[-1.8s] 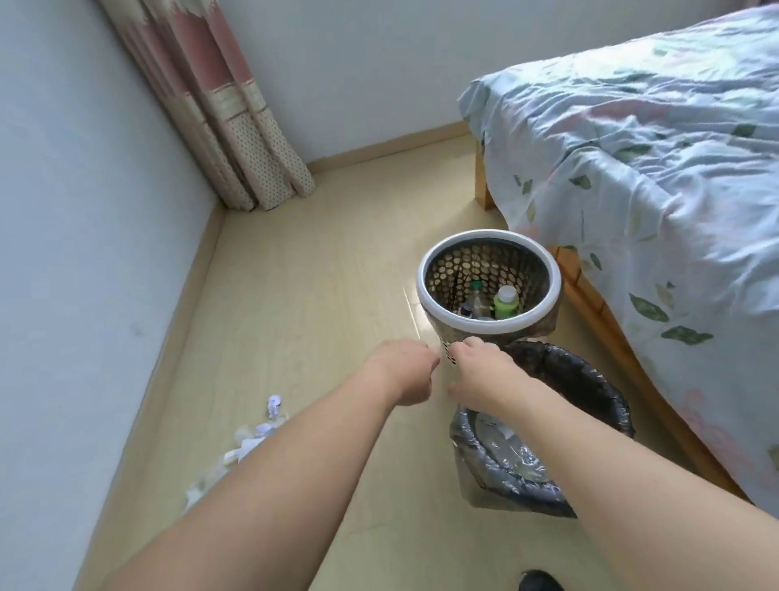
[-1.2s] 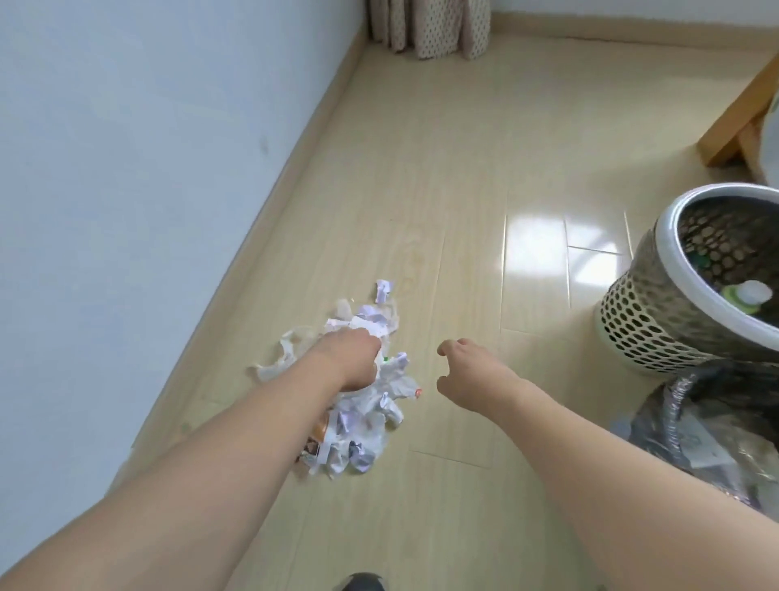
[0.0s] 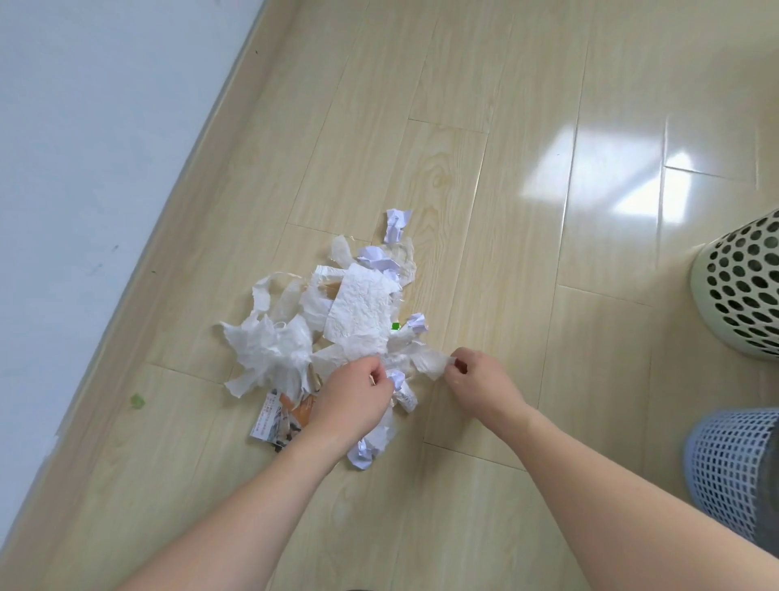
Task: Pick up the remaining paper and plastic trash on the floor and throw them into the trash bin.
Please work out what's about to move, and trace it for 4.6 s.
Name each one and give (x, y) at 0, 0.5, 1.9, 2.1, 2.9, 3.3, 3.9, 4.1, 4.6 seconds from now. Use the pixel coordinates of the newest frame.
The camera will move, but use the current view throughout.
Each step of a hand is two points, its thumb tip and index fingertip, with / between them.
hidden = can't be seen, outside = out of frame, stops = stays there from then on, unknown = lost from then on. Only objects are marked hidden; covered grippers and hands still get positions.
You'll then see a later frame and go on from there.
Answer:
white scrap with red tip: (433, 361) (477, 367) outside outside hidden hidden hidden hidden hidden
white tissue scrap: (411, 353) (411, 353) (411, 353) (411, 353) (419, 356) (454, 372) outside outside hidden
small crumpled white scrap: (405, 397) (405, 397) (405, 397) (405, 397) (404, 398) (407, 357) outside outside hidden
left hand: (381, 379)/(381, 390) (408, 376)/(405, 386) (731, 394)/(720, 406) (504, 345)/(507, 354) (402, 387)/(397, 388) (390, 368)/(402, 379) outside outside outside
right hand: (453, 366)/(457, 380) (506, 376)/(510, 398) outside (732, 443)/(690, 404) (455, 376)/(444, 363) (483, 385)/(482, 395) outside outside outside

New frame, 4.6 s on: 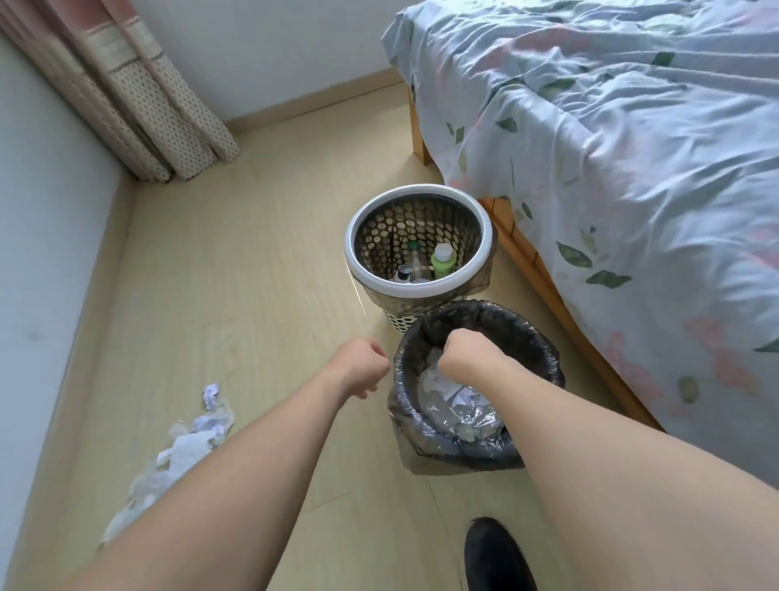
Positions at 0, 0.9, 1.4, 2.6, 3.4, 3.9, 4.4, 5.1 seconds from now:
crumpled lavender paper: (211, 395) (211, 395) (216, 391) (413, 343) hidden hidden hidden hidden
crumpled lavender paper: (241, 449) (241, 449) (247, 444) (460, 343) hidden hidden hidden hidden
left hand: (379, 366)/(388, 368) (154, 426)/(168, 423) (208, 406)/(219, 392) (397, 354)/(413, 347) (157, 403)/(180, 394) (68, 474)/(94, 464) (158, 443)/(176, 434) (157, 444)/(171, 426)
right hand: (445, 361)/(446, 360) (246, 435)/(241, 427) (256, 439)/(256, 445) (476, 350)/(477, 354) (281, 386)/(281, 371) (210, 414)/(204, 405) (218, 421)/(211, 417) (208, 426)/(209, 427)

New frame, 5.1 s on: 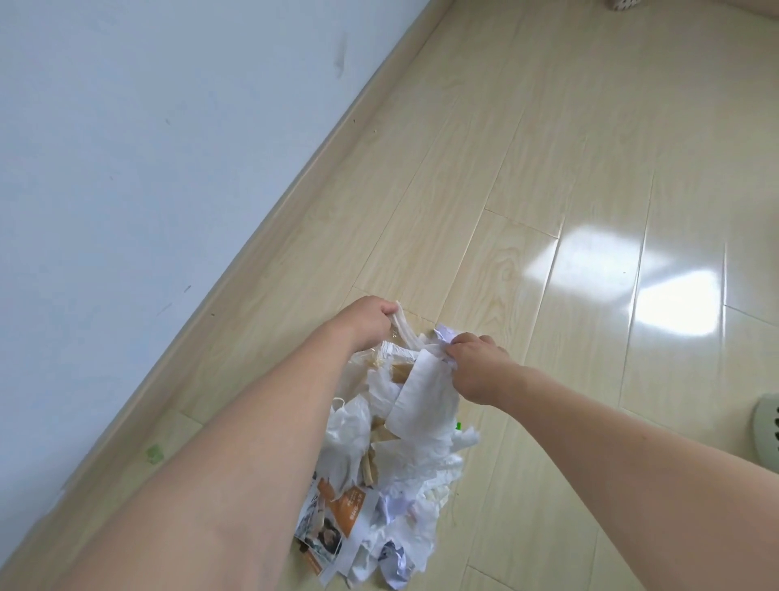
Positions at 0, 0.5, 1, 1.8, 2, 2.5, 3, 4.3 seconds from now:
thin translucent tissue piece: (405, 327) (404, 331) (488, 236) hidden outside outside hidden hidden
crumpled lavender paper: (444, 335) (496, 321) outside hidden hidden hidden hidden hidden
left hand: (380, 320)/(398, 306) (378, 320)/(391, 307) (476, 231)/(493, 217) unknown
right hand: (462, 364)/(446, 354) (515, 339)/(504, 348) outside/(767, 478) unknown

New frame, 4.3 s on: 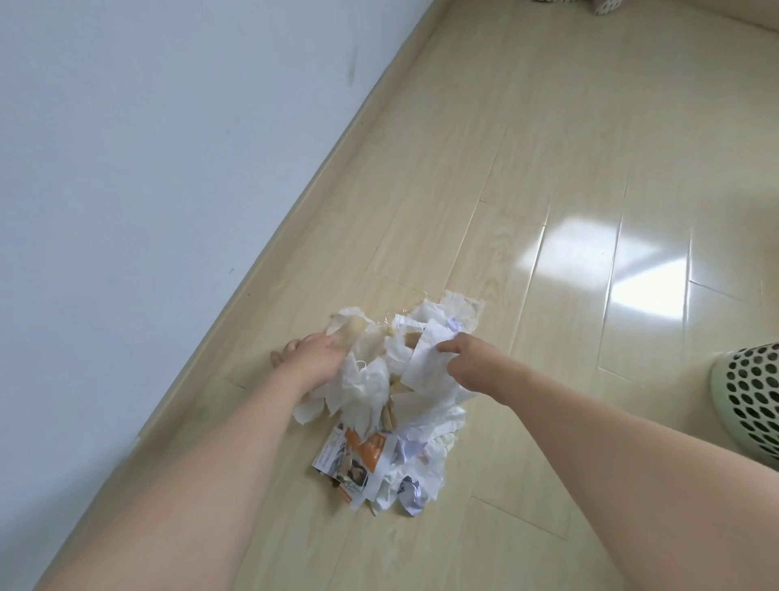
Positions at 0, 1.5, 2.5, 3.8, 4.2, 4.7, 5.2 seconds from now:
white paper towel sheet: (430, 357) (442, 348) outside outside outside hidden hidden
narrow white tissue strip: (340, 320) (357, 316) outside hidden hidden hidden hidden
left hand: (340, 344)/(342, 341) (328, 326)/(335, 312) outside (725, 444)/(688, 390) (319, 388)/(339, 364) (297, 439)/(316, 429) (308, 458)/(317, 421)
right hand: (466, 359)/(434, 340) (469, 335)/(468, 338) outside outside (525, 470)/(497, 434) (448, 438)/(443, 434) (454, 433)/(453, 433)

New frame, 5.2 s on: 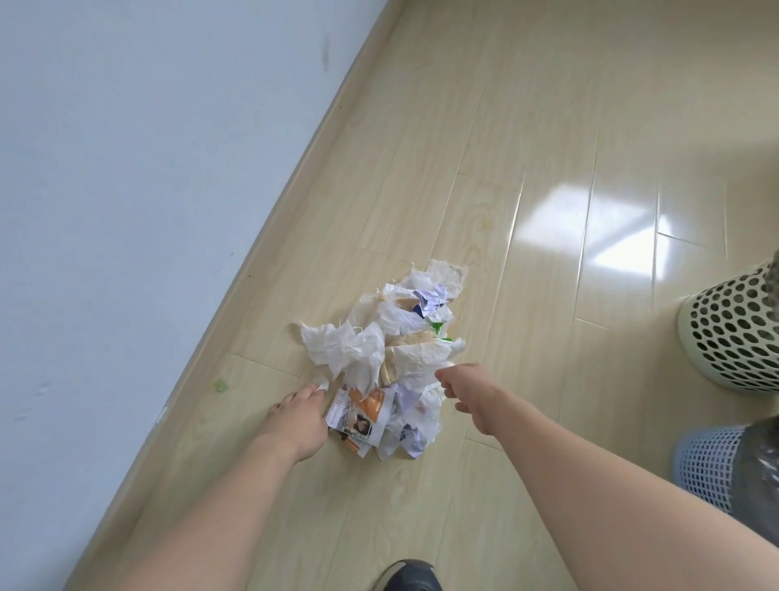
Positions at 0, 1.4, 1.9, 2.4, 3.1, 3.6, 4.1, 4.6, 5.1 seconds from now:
small white tissue scrap: (321, 384) outside outside outside hidden hidden hidden hidden hidden
white tissue sheet: (421, 361) outside outside outside outside hidden hidden hidden hidden
brown paper piece: (404, 345) (404, 345) (404, 345) (404, 345) (404, 345) (404, 345) (411, 352) (421, 372) (410, 361)
left hand: (316, 414)/(322, 385) outside outside outside (495, 357)/(500, 336) (287, 344)/(292, 328) (306, 360)/(302, 352) (298, 357)/(295, 360) (300, 354)/(302, 359)
right hand: (443, 380)/(442, 381) outside outside outside (666, 405)/(645, 354) (439, 365)/(442, 368) (427, 358)/(425, 359) (433, 351)/(436, 368) (421, 356)/(424, 363)

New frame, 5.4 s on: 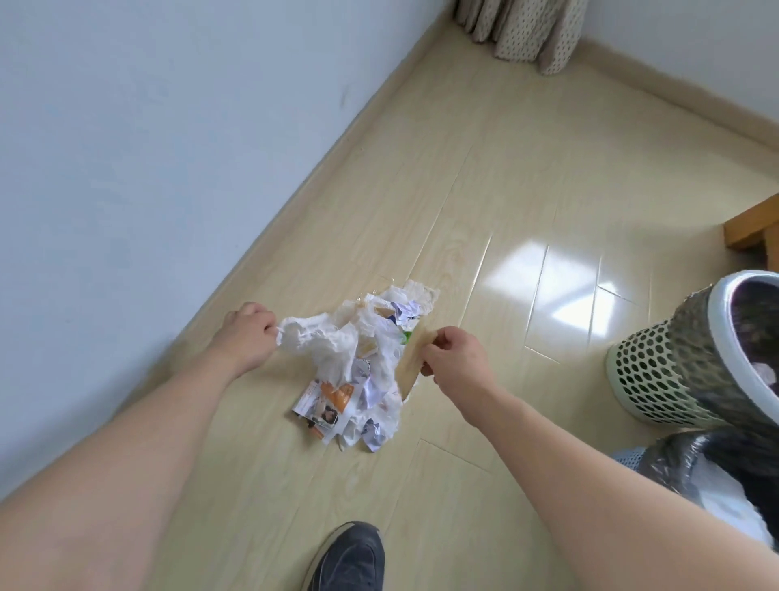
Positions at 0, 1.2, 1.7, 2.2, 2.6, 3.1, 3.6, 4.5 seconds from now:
large crumpled white tissue: (316, 336) outside (751, 537) (735, 533) stops
brown paper piece: (414, 361) (763, 524) outside outside stops
small lavender paper wad: hidden hidden (284, 316) (284, 316) (284, 316) (284, 316) (287, 322) (430, 350)
crumpled lavender paper scrap: (369, 392) (369, 392) (369, 392) (369, 392) (369, 392) (369, 392) (365, 378) (562, 398)
left hand: (270, 326)/(274, 335) outside (777, 534)/(754, 524) (624, 388)/(609, 371) (313, 313)/(316, 317) (305, 362)/(284, 313) (294, 348)/(289, 329) (424, 339)/(441, 348)
right hand: (429, 353)/(424, 352) outside outside (715, 502)/(699, 453) (428, 374)/(426, 357) (381, 365)/(375, 356) (364, 376)/(357, 371) (557, 403)/(544, 395)

